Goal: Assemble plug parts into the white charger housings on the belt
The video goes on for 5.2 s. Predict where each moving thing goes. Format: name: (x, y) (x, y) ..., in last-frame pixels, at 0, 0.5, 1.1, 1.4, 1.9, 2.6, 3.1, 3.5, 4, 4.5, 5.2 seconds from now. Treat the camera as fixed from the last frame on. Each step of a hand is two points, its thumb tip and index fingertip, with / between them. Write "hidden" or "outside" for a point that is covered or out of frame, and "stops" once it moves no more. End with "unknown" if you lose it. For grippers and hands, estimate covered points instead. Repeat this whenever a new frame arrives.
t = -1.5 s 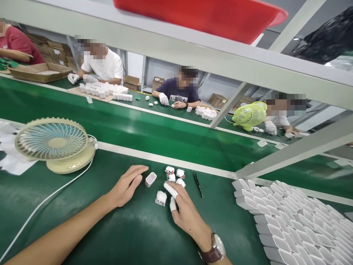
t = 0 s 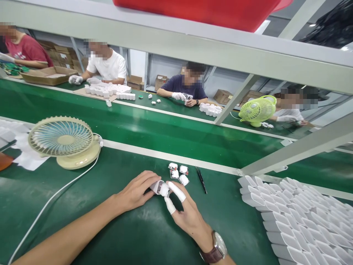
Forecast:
white charger housing: (157, 188) (157, 188) (160, 193) (160, 192) (161, 190) (162, 193) (163, 194) (163, 195) (163, 193) (162, 192) (161, 190)
left hand: (155, 189)/(162, 178) (155, 190)/(163, 179) (156, 197)/(165, 186) (155, 196)/(158, 194) (157, 194)/(160, 193) (158, 198)/(161, 185) (158, 199)/(163, 186) (157, 198)/(163, 186) (157, 197)/(162, 184) (156, 197)/(161, 183) (160, 199)/(161, 178)
right hand: (170, 197)/(168, 180) (169, 197)/(167, 180) (166, 197)/(162, 182) (167, 198)/(160, 189) (168, 198)/(161, 188) (164, 199)/(158, 190) (166, 199)/(164, 195) (166, 199)/(163, 193) (165, 203)/(161, 190) (173, 195)/(173, 200) (164, 200)/(165, 179)

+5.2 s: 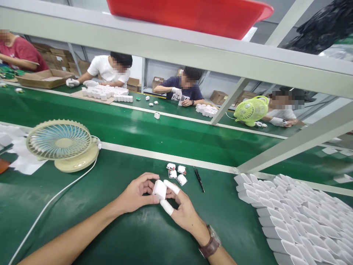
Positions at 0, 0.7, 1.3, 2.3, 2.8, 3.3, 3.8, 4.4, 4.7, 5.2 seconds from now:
white charger housing: (159, 190) (158, 191) (165, 187) (226, 156) stops
white charger housing: hidden hidden (251, 196) (251, 196) (251, 196) (251, 196) (251, 201) (171, 161) (155, 178) (154, 178)
white plug insert with circuit board: (182, 180) (182, 180) (182, 180) (182, 180) (182, 180) (182, 180) (181, 179) (180, 178) (181, 177) (169, 180)
left hand: (159, 198)/(159, 178) (158, 196)/(157, 181) (154, 182)/(153, 172) (157, 146)/(152, 142) (179, 160)/(179, 156) (202, 153)/(205, 151) (255, 204)/(252, 205) (173, 165)/(169, 164) (156, 181)/(151, 182) unknown
right hand: (163, 199)/(163, 179) (162, 199)/(157, 185) (165, 199)/(165, 180) (186, 176)/(192, 164) (160, 203)/(164, 205) (155, 207)/(162, 205) (159, 211)/(163, 202) (185, 181)/(182, 173) (188, 177)/(186, 164) (173, 184)/(177, 172)

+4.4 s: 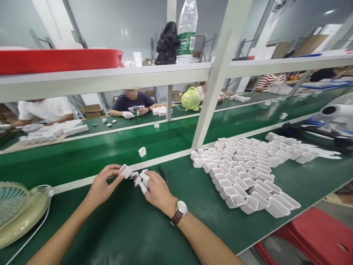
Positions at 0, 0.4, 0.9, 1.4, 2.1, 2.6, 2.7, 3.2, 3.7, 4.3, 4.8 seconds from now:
white charger housing: (125, 172) (117, 195) (115, 195) (113, 196) (113, 202) (111, 204) (110, 203) (113, 203) (114, 202) (109, 203) (111, 170)
white plug insert with circuit board: (143, 182) (147, 181) (134, 190) (130, 207) (126, 198) (124, 201) (123, 201) (124, 200) (125, 202) hidden hidden
left hand: (123, 174)/(124, 175) (116, 198)/(114, 201) unknown
right hand: (142, 184)/(138, 177) (148, 177)/(143, 168) (133, 191)/(132, 179) (131, 210)/(123, 195) (129, 202)/(119, 190) (126, 205)/(116, 191) (126, 206)/(115, 192) (125, 207)/(115, 190) (127, 206)/(119, 195) (120, 207)/(118, 191) (133, 191)/(130, 180)

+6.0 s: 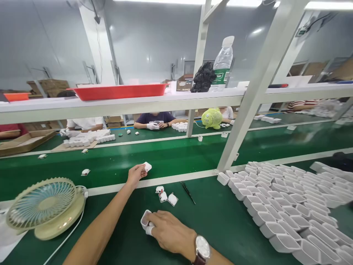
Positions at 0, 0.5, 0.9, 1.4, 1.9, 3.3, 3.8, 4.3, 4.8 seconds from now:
white charger housing: (147, 167) (149, 170) (155, 171) stops
white charger housing: (146, 219) (145, 218) (145, 218) (144, 217) (144, 222) (148, 229) (147, 225) (145, 226) (142, 223)
white plug insert with circuit board: (173, 199) (172, 199) (172, 203) (164, 211) (160, 221) (152, 228) (150, 225) stops
left hand: (146, 163)/(145, 163) (150, 170)/(148, 170) (149, 186)/(147, 179) (147, 226)/(149, 208) (146, 230)/(148, 212) (151, 237)/(155, 221) (150, 234)/(156, 215) (148, 230)/(148, 217) (146, 228)/(145, 216)
right hand: (152, 231)/(150, 236) (176, 200)/(170, 189) (173, 205)/(173, 200) (173, 213)/(165, 209) (166, 221)/(155, 214) (155, 232)/(146, 214) (155, 226)/(146, 219) (155, 228)/(148, 221) (156, 228)/(149, 221)

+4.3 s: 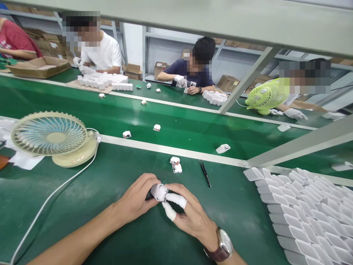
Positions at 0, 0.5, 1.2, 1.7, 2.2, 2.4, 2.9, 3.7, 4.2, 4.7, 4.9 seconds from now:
white charger housing: (156, 191) (152, 189) (154, 194) (160, 191) (162, 194) (164, 194) (166, 197) (161, 141) (209, 139) stops
white charger housing: (253, 174) (253, 174) (253, 174) (253, 174) (253, 174) (253, 174) (253, 174) (253, 174) (253, 174) (255, 173) (249, 166)
left hand: (158, 194)/(160, 184) (156, 192)/(157, 182) (161, 201)/(162, 186) (157, 198)/(162, 194) (159, 189)/(162, 183) (160, 197)/(163, 180) (161, 190)/(161, 182) (155, 140)/(152, 135) (210, 144)/(211, 141) (263, 183)/(263, 179) (261, 170)/(258, 169)
right hand: (169, 201)/(164, 195) (170, 202)/(166, 197) (169, 198)/(162, 188) (168, 197)/(161, 189) (165, 201)/(164, 182) (167, 201)/(164, 183) (163, 203)/(162, 184) (165, 200)/(164, 184) (161, 200)/(161, 193) (166, 195)/(165, 193) (168, 196)/(168, 192)

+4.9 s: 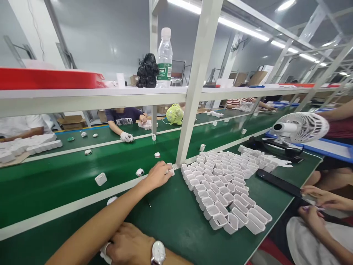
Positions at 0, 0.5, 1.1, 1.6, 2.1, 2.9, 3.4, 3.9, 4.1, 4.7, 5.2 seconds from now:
white charger housing: (170, 170) (89, 198) (91, 202) (90, 202) (88, 206) (90, 241) (88, 245) (91, 244) (93, 247) stops
white plug insert with circuit board: (140, 172) (145, 171) (134, 185) (123, 199) (116, 220) (111, 230) (101, 238) (98, 244) (93, 243) (88, 249) (88, 249)
white plug insert with circuit board: (157, 155) (157, 155) (157, 155) (124, 185) (123, 201) stops
left hand: (171, 170)/(171, 170) (90, 197)/(90, 197) (88, 203)/(90, 203) (86, 202)/(88, 202) (84, 209)/(83, 200) (84, 253)/(88, 226) (84, 260)/(87, 228) (81, 257)/(88, 230) stops
right hand: (103, 254)/(106, 248) (143, 171)/(145, 167) (156, 155)/(159, 151) (123, 203)/(123, 193) (129, 203)/(123, 192) (121, 230)/(106, 221) (108, 241)/(100, 232) (104, 247)/(94, 236) (102, 247)/(91, 231) (99, 254)/(83, 237) (98, 253)/(85, 236)

